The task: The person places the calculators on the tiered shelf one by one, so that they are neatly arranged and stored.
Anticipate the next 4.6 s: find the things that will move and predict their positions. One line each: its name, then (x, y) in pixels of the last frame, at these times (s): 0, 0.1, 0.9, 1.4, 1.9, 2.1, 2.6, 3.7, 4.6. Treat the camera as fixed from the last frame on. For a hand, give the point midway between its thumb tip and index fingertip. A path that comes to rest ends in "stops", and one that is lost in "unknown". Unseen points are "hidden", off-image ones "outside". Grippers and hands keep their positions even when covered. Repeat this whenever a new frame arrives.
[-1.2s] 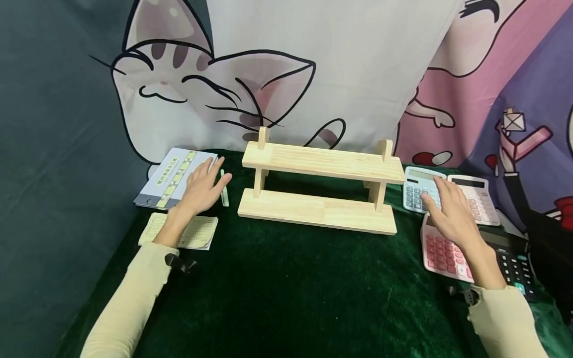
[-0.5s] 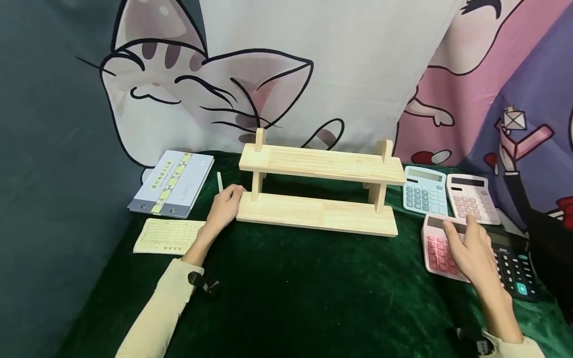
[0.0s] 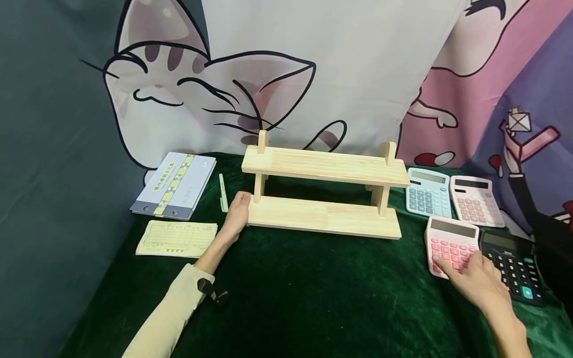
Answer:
white calculator with bright pink keys: (452, 249) (452, 249) (453, 248) (446, 243) (442, 240) (438, 240) (439, 238) (435, 194) (347, 161)
right hand: (460, 263) (462, 265) (454, 272) (448, 255) (442, 255) (440, 252) (448, 250) (438, 206) (354, 171)

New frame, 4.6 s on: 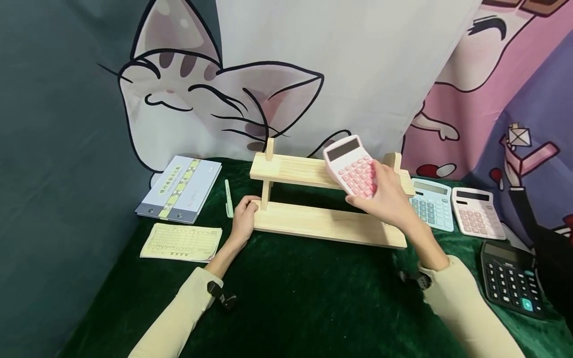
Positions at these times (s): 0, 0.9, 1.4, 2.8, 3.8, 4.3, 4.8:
white calculator with bright pink keys: (353, 169) (311, 163) (312, 163) (299, 161) stops
right hand: (359, 178) (319, 171) (325, 174) (310, 177) (301, 176) (314, 178) (406, 208)

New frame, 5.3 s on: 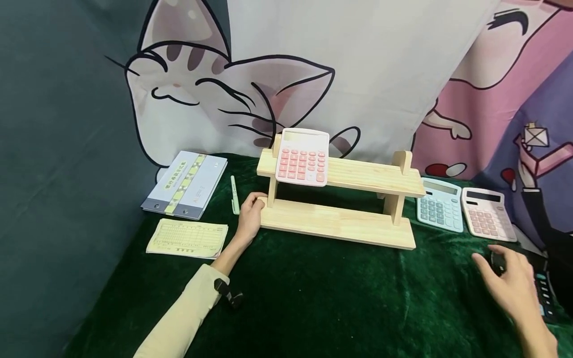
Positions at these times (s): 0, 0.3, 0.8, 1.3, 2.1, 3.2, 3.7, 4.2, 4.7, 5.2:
black calculator: (524, 278) (524, 278) hidden hidden (509, 253) (446, 182) (430, 170) (394, 175) (384, 176) (387, 177)
right hand: (488, 252) (520, 274) unknown

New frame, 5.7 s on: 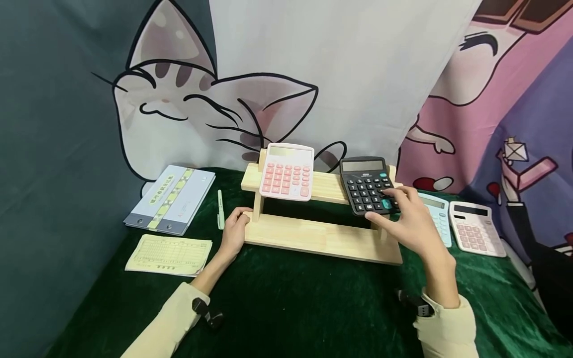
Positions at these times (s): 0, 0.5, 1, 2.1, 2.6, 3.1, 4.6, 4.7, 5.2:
right hand: (376, 205) (374, 204) (373, 205) (431, 199) (437, 224) (428, 227) (429, 230) (428, 229) (436, 217)

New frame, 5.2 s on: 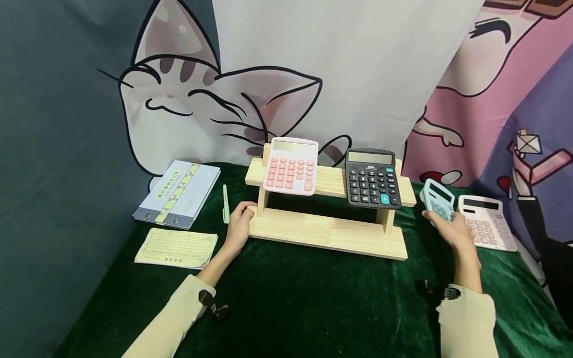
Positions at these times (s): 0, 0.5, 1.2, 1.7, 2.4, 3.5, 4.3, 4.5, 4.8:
light blue calculator: (439, 202) (447, 189) (455, 162) (419, 168) (331, 210) (298, 227) (289, 229) (287, 226) (282, 226)
right hand: (444, 213) (445, 200) (459, 178) (422, 182) (338, 226) (301, 239) (301, 246) (296, 244) (295, 247)

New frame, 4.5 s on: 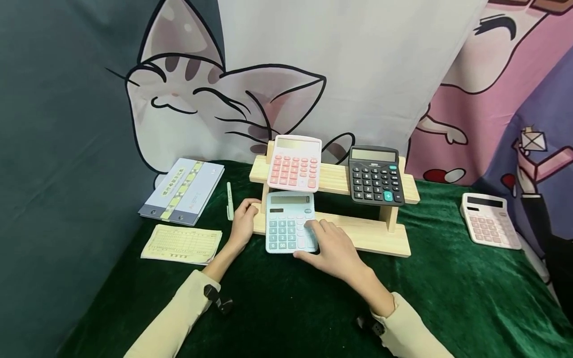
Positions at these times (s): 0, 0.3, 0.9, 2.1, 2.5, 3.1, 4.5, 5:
pale pink calculator: (490, 221) (490, 221) (490, 221) (490, 221) (490, 221) (490, 221) (486, 218) (490, 205)
right hand: (300, 241) (298, 244) (298, 243) (302, 239) (322, 227) (444, 192) (495, 231) (502, 221)

